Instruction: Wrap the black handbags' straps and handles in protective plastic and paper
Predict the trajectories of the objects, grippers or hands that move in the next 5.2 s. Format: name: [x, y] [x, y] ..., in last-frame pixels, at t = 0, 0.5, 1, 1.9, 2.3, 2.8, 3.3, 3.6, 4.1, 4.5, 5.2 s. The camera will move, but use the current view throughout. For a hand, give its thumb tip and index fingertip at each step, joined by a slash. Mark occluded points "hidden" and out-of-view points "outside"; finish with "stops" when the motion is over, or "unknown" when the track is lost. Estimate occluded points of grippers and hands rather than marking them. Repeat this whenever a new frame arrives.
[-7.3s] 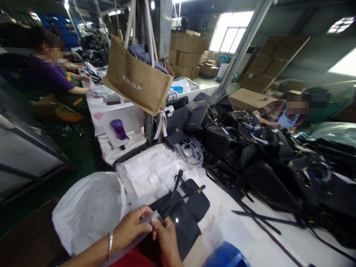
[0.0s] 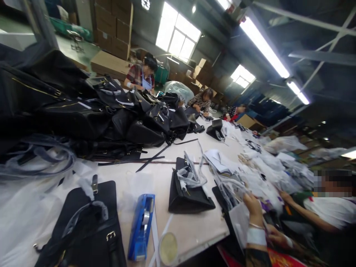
black backpack with gold zipper: [83, 234] [83, 234] [81, 263] [81, 265] [81, 264] [82, 260] [82, 261] [83, 261] [80, 258] [77, 263] [85, 253]
long translucent plastic strap sleeve: hidden hidden outside outside [53, 248] [65, 235] [69, 229] [71, 227] [70, 225] [79, 220] [68, 226]

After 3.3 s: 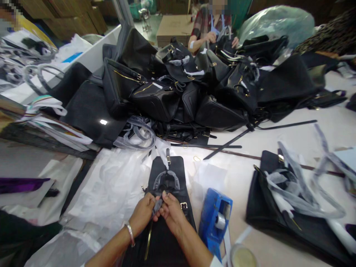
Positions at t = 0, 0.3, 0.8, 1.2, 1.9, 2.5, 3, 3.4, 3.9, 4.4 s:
black backpack with gold zipper: [166, 222] [166, 222] [164, 217] [163, 218] [167, 214] [165, 216] stops
long translucent plastic strap sleeve: [157, 205] [158, 203] [158, 200] [162, 196] [156, 197] [155, 190] [159, 189] [158, 187] [163, 184] [164, 185]
left hand: [157, 198]/[155, 205] [158, 197]/[157, 202] [158, 193]/[157, 199] [160, 191]/[160, 195] [152, 192]/[152, 197] [151, 186]/[153, 188] [156, 185]/[158, 188] [156, 184]/[157, 187] [160, 182]/[162, 185] [161, 182]/[162, 184]
right hand: [165, 192]/[162, 198] [161, 196]/[163, 201] [174, 193]/[167, 186] [168, 199]/[166, 197] [160, 188]/[159, 189] [159, 185]/[157, 186] [161, 184]/[158, 187] [170, 182]/[170, 181] [168, 184]/[169, 184] [170, 181]/[168, 181]

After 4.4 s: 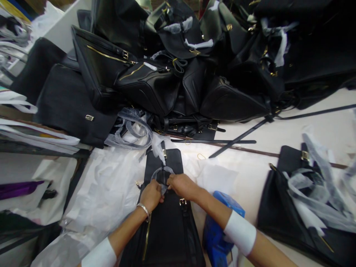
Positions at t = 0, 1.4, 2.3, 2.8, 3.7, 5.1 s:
black backpack with gold zipper: [164, 219] [164, 224] [153, 225] [159, 220] [160, 216] [154, 217]
long translucent plastic strap sleeve: [164, 190] [139, 211] [112, 232] [120, 214] [194, 106] [195, 114]
left hand: [160, 185]/[162, 188] [160, 185]/[158, 188] [147, 190]/[147, 187] [58, 263]/[108, 225] [158, 174]/[161, 173] [155, 181]/[160, 180]
right hand: [170, 186]/[168, 186] [156, 203]/[154, 200] [158, 191]/[151, 193] [174, 173]/[172, 174] [167, 162]/[167, 163] [158, 176]/[158, 180]

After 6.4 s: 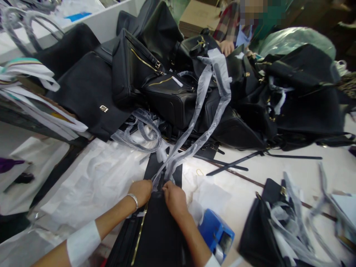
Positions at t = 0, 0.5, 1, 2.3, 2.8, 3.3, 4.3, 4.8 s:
black backpack with gold zipper: [153, 225] [155, 223] [155, 224] [154, 226] [154, 227] [152, 232] [148, 243] [148, 243]
long translucent plastic strap sleeve: [210, 130] [209, 131] [209, 130] [209, 131] [208, 136] [208, 135] [204, 134] [204, 134]
left hand: [150, 188]/[149, 189] [164, 181]/[168, 176] [163, 178]/[166, 175] [167, 181]/[168, 185] [172, 184]/[171, 186] [169, 188]/[168, 191] [113, 236]/[114, 241] [133, 228]/[133, 219]
right hand: [168, 188]/[166, 186] [177, 180]/[174, 182] [171, 176]/[170, 176] [175, 182]/[173, 184] [176, 189]/[174, 191] [173, 191]/[172, 191] [163, 240]/[157, 242] outside

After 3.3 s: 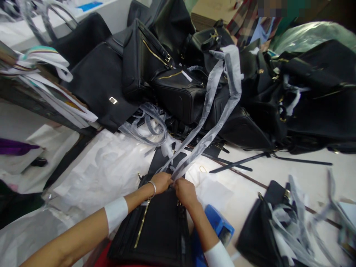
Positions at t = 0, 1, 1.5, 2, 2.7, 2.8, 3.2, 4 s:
black backpack with gold zipper: [155, 220] [151, 230] stops
small white wrapping paper sheet: [216, 195] [216, 195] [216, 195] [216, 195] [216, 195] [216, 195] [215, 187] [176, 211]
left hand: [173, 181]/[171, 185] [119, 221]/[119, 225] [137, 215]/[137, 207] [139, 214]/[137, 197] [212, 200]/[212, 184] [211, 197]/[212, 186] [214, 193]/[213, 184] [178, 211]/[184, 203]
right hand: [176, 185]/[175, 185] [165, 228]/[159, 230] outside [247, 222]/[247, 217] [230, 191]/[225, 192] [228, 183]/[226, 180] [223, 178]/[225, 180] [193, 202]/[190, 197]

